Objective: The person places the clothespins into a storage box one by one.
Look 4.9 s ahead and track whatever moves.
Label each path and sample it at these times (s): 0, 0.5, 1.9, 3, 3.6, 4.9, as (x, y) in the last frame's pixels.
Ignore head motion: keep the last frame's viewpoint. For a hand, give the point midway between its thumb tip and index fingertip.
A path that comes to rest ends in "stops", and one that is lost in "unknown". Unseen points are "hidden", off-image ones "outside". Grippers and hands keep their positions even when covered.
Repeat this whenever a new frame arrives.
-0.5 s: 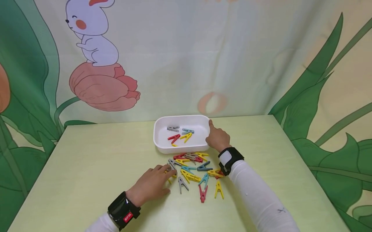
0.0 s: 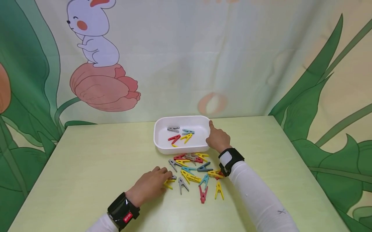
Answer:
yellow clothespin: (169, 184) (167, 187) (166, 154) (174, 117) (180, 113) (183, 123)
left hand: (166, 176) (164, 178) (167, 151) (174, 117) (178, 114) (181, 121)

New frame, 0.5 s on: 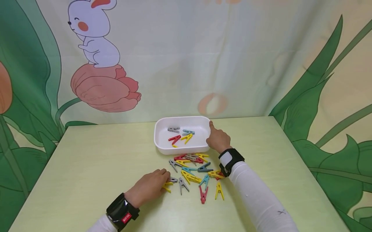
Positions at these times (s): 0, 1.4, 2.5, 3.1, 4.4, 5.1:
yellow clothespin: (167, 187) (167, 154) (175, 117) (180, 113) (184, 124) (185, 146)
left hand: (164, 178) (167, 152) (175, 117) (179, 114) (181, 121) (184, 120)

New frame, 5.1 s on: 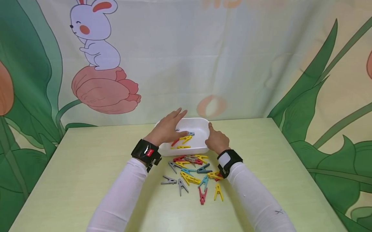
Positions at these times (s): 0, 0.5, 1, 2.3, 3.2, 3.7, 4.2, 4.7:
gray clothespin: (169, 181) (169, 181) (169, 181) (169, 181) (173, 183) (171, 188) (169, 186) (168, 168)
left hand: (183, 122) (184, 124) (182, 133) (174, 176) (170, 183) (167, 183) (165, 180) (166, 163)

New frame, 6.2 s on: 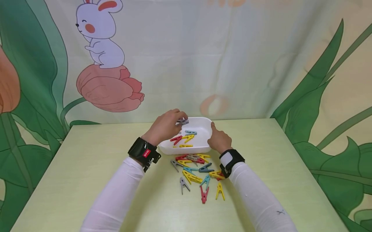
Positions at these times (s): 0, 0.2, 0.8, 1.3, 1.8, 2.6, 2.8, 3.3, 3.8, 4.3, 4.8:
gray clothespin: (183, 122) (181, 122) (182, 142) stops
gray clothespin: (176, 165) (176, 165) (176, 165) (176, 165) (176, 165) (176, 171) (177, 173) (177, 177) hidden hidden hidden
left hand: (181, 123) (180, 122) (181, 125) (183, 124) (184, 134) (180, 167) (179, 170) (174, 174) (175, 172) (174, 162) (173, 148)

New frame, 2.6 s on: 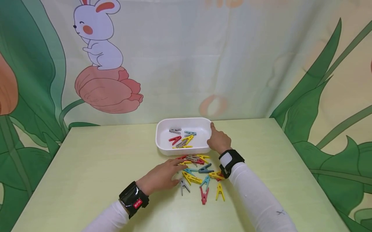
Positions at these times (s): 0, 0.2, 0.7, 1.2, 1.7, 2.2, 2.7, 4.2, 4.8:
gray clothespin: (176, 173) (176, 174) (177, 178) hidden hidden hidden (175, 136) (185, 134) (185, 134)
left hand: (180, 168) (178, 171) (174, 175) (174, 173) (174, 163) (172, 149) (176, 137) (186, 130) (189, 155)

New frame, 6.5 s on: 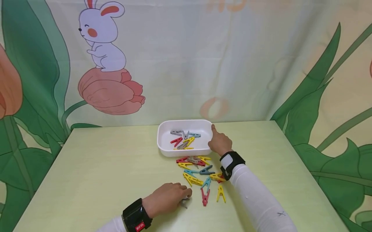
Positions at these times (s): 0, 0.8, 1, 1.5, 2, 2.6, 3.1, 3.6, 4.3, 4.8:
gray clothespin: (184, 202) (179, 175) (179, 168) (182, 141) (184, 128) (184, 127) (188, 138) stops
left hand: (181, 191) (177, 170) (178, 162) (181, 142) (183, 127) (183, 125) (183, 121) (164, 124) (159, 130) (160, 131)

